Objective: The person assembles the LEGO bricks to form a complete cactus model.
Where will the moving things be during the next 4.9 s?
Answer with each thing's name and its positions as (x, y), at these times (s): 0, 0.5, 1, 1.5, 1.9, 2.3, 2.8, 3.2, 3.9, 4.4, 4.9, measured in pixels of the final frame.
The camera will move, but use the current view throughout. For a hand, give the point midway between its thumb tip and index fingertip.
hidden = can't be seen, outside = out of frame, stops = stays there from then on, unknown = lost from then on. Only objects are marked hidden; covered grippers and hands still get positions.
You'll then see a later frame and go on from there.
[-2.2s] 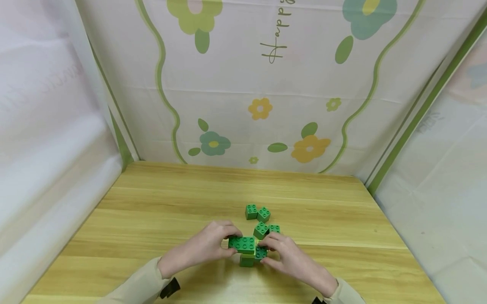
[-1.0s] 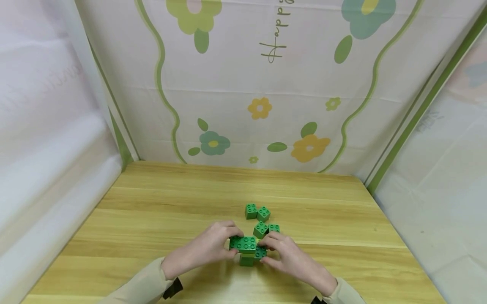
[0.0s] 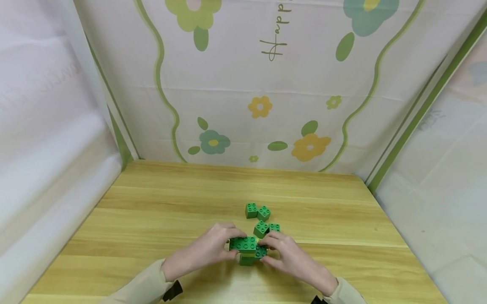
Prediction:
left hand: (241, 247) (243, 250) (243, 249) (241, 249) (241, 248) (243, 241) (241, 223) (240, 214) (245, 210) (248, 211) (250, 211)

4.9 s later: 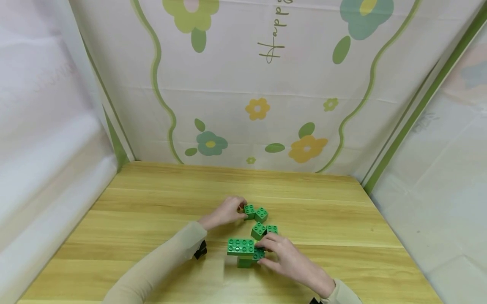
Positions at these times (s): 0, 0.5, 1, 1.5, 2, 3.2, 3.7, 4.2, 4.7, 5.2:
green square LEGO brick: (249, 212) (248, 212) (246, 211) (240, 209) (235, 212) (225, 225) (226, 231) (227, 238) stops
left hand: (247, 213) (247, 213) (245, 212) (239, 210) (233, 212) (223, 225) (223, 230) (224, 237) (224, 239) (224, 243)

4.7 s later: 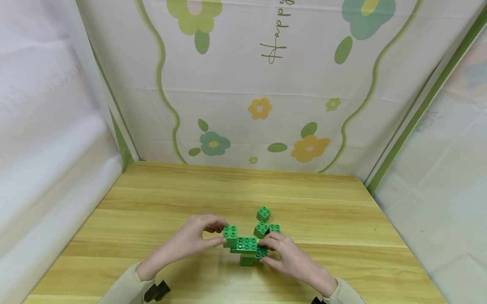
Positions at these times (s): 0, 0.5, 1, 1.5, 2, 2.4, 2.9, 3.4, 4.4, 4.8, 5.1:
left hand: (227, 237) (227, 241) (227, 241) (228, 240) (228, 242) (228, 241) (229, 241) (230, 241) (240, 252) stops
right hand: (259, 256) (259, 257) (258, 256) (251, 248) stops

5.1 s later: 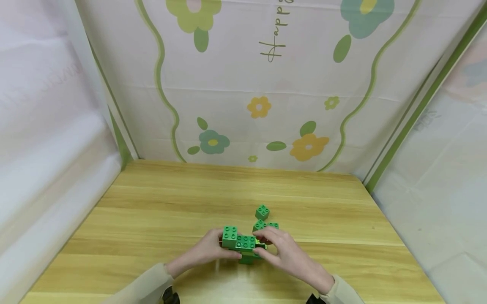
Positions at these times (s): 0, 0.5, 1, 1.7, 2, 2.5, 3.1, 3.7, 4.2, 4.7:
long green LEGO piece: (243, 242) (240, 239) (237, 236) stops
green square LEGO brick: (230, 236) (225, 233) (223, 230) stops
left hand: (241, 252) (237, 248) (234, 244) (234, 244) (236, 245) stops
right hand: (252, 246) (264, 242) (266, 245) (265, 245) (264, 247) (265, 254) (263, 254) (263, 253) (265, 249) (266, 245)

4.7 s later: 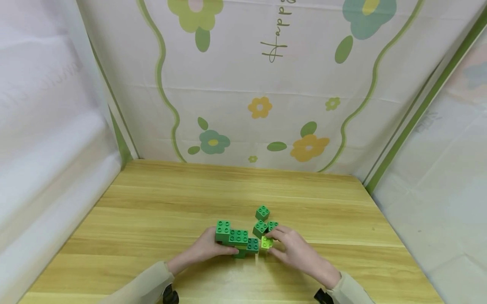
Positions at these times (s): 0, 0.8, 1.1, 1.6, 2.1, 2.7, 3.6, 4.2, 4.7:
right hand: (267, 247) (265, 245) (263, 246) (261, 246) (259, 247) stops

